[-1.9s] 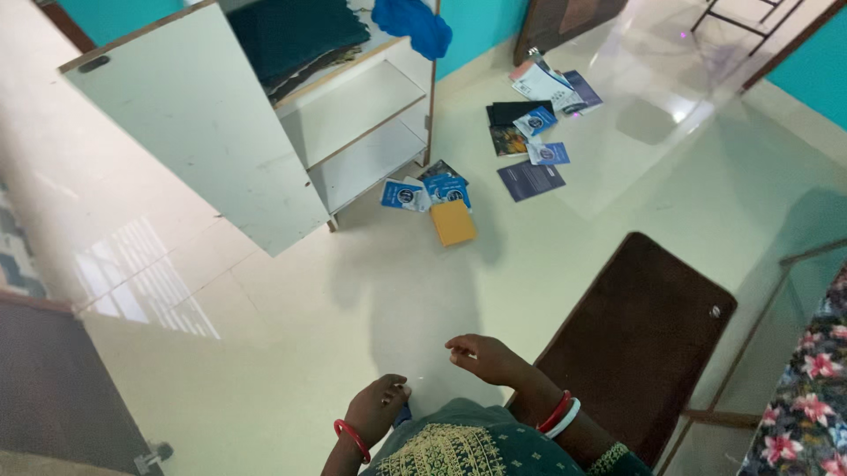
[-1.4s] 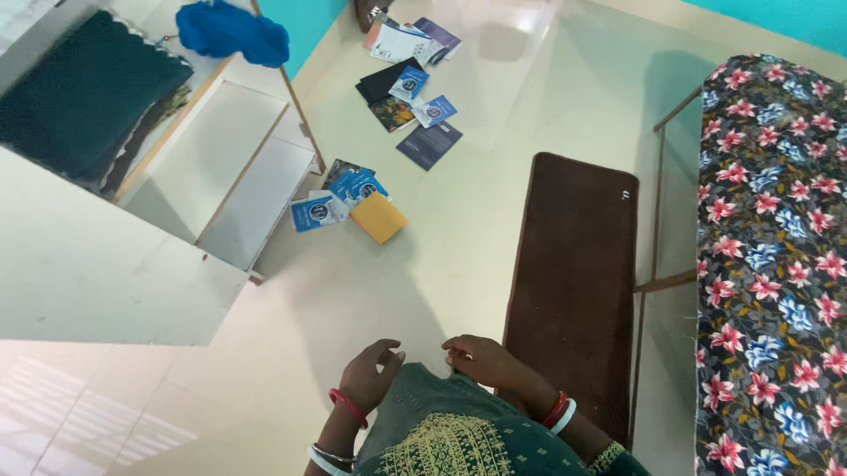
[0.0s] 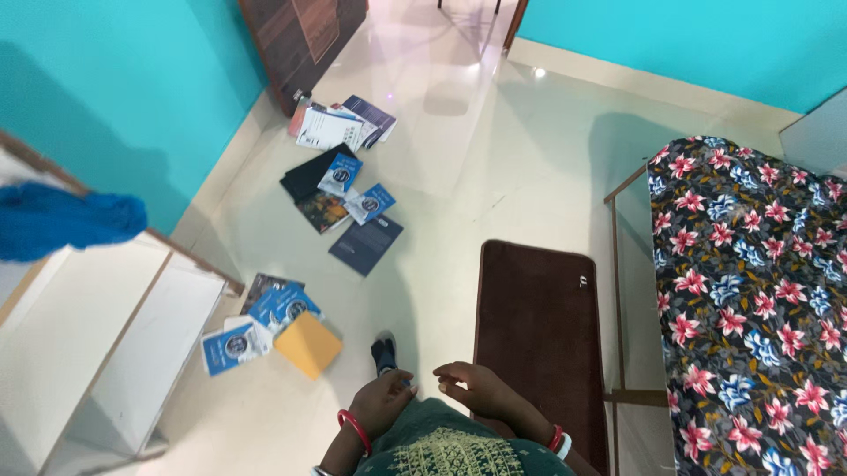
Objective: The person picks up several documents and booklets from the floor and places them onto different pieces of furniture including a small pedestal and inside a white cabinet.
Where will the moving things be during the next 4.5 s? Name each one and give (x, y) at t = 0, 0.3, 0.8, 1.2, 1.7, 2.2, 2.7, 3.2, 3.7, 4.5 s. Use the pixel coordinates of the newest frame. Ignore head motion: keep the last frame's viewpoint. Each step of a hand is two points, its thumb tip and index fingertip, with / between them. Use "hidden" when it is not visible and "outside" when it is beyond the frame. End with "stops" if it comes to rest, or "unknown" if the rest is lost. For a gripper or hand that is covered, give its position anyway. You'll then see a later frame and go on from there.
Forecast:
stack of booklets with white, blue-spined cover: (327, 130) (327, 130) (327, 130) (327, 130) (327, 130) (327, 130) (327, 130) (327, 130) (327, 130) (330, 109)
left hand: (414, 389)/(408, 378) (403, 263)/(398, 257) (415, 186)/(413, 190) (453, 89)/(447, 91) (471, 42)/(464, 48) outside outside outside (382, 25)/(386, 30) (357, 14)/(358, 17)
right hand: (442, 387)/(436, 375) (421, 278)/(419, 273) (432, 181)/(425, 186) (472, 92)/(466, 95) (490, 46)/(483, 55) outside outside outside outside/(367, 3) (351, 49)/(349, 47)

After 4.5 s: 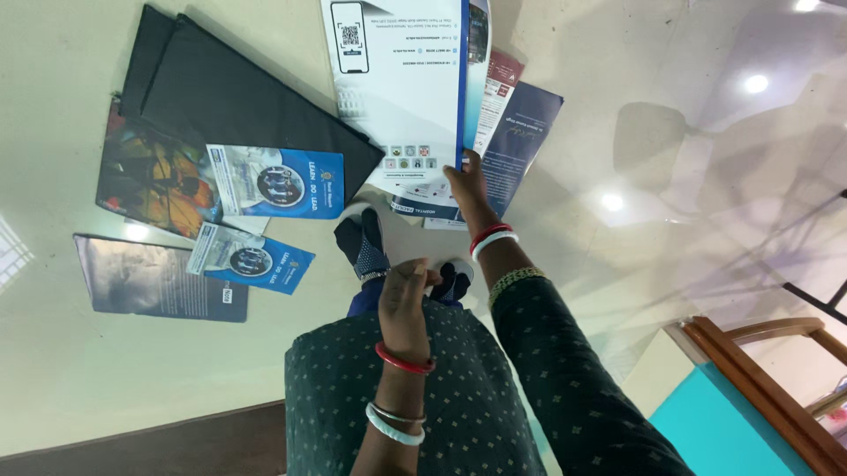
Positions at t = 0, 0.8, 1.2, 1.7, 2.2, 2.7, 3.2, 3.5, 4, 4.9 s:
stack of booklets with white, blue-spined cover: (402, 86) (423, 77) (411, 85) (430, 201) (357, 249) (229, 303) (22, 371) outside outside outside
left hand: (417, 267)/(425, 261) (419, 268)/(428, 263) (408, 271)/(418, 263) (360, 307)/(358, 300) outside/(116, 466) unknown
right hand: (447, 168)/(465, 152) (471, 145)/(479, 135) (454, 176)/(468, 144) (486, 276)/(477, 261) outside unknown

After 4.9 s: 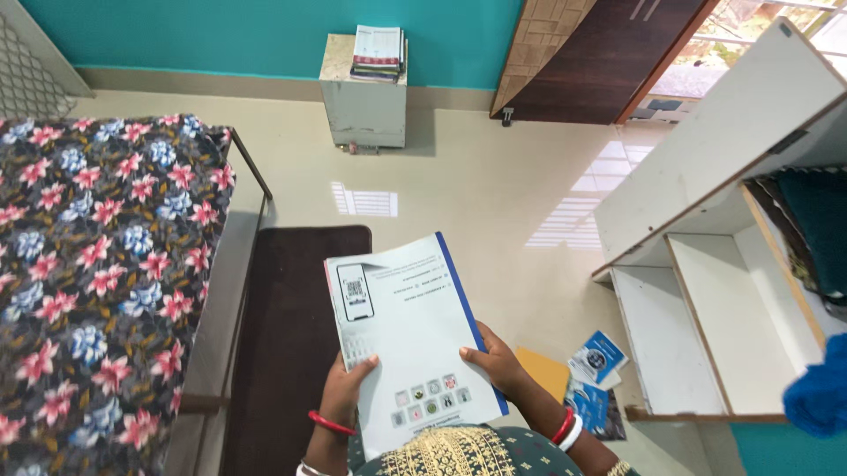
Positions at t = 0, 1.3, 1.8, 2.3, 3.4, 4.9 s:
stack of booklets with white, blue-spined cover: (412, 341) (317, 48) (338, 11) outside (372, 14) (347, 12)
left hand: (375, 358)/(371, 341) (299, 109)/(295, 107) (315, 75)/(320, 85) (324, 56)/(324, 63) (355, 54)/(350, 55) (369, 50)/(371, 55)
right hand: (462, 352)/(458, 327) (367, 97)/(368, 92) (377, 51)/(375, 53) (379, 42)/(383, 44) (397, 56)/(399, 60) (385, 49)/(391, 54)

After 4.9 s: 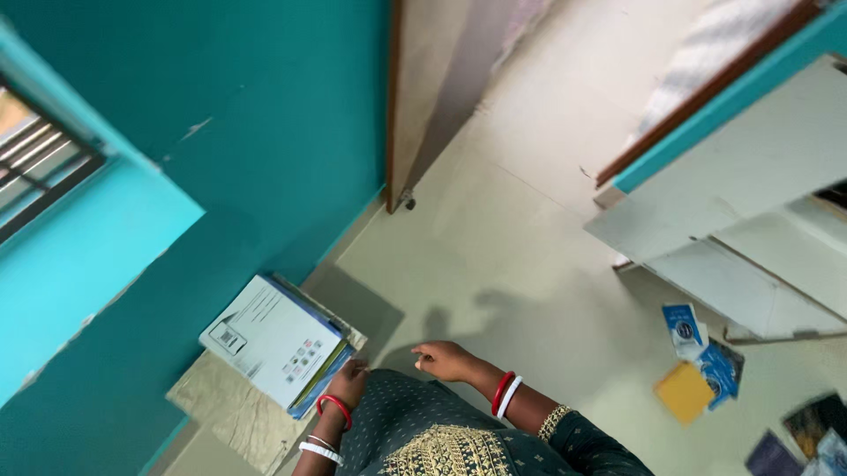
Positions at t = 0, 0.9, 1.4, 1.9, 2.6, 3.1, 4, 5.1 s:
left hand: (368, 364)/(366, 358) outside outside outside outside outside outside outside
right hand: (418, 365)/(414, 351) outside outside outside outside outside outside outside

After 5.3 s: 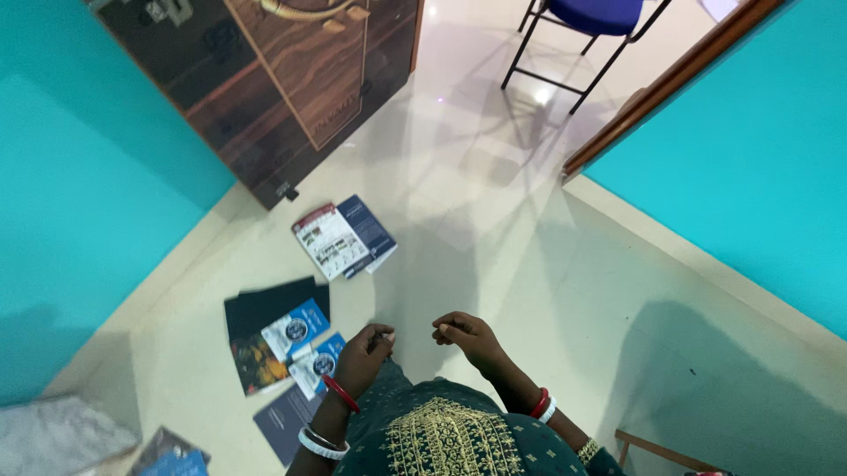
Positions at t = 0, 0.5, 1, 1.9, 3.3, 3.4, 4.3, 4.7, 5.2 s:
bundle of maroon-and-white and navy brochures: (340, 239) (340, 239) (340, 239) (340, 239) (336, 237) (338, 239) (351, 229) (308, 316) (360, 222)
left hand: (392, 339)/(392, 332) (351, 241)/(354, 238) (354, 199)/(357, 199) (324, 206)/(326, 207) (301, 235)/(288, 245) (306, 232)/(290, 241) (290, 225)/(306, 223) (290, 236)/(302, 228) (279, 244)/(280, 246)
right hand: (443, 327)/(436, 327) (392, 230)/(386, 233) (396, 167)/(390, 172) (353, 159)/(354, 167) (345, 212)/(346, 204) (341, 215)/(343, 203) (336, 205)/(331, 205) (322, 208)/(323, 207) (358, 185)/(356, 180)

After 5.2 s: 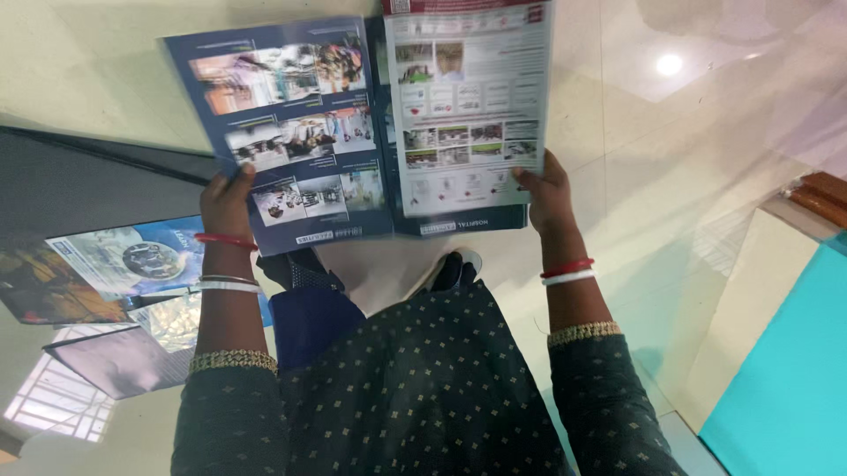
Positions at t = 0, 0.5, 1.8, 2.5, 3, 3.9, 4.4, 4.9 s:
bundle of maroon-and-white and navy brochures: (430, 119) (423, 165) (402, 116) (421, 203) (395, 258) outside outside hidden
left hand: (248, 169)/(249, 162) (295, 173)/(266, 139) (372, 165)/(349, 157) (348, 236)/(340, 218) (346, 286)/(342, 262) outside outside unknown
right hand: (509, 170)/(512, 146) (487, 208)/(480, 189) (445, 165)/(450, 153) (466, 195)/(471, 167) (450, 295)/(455, 268) outside outside unknown

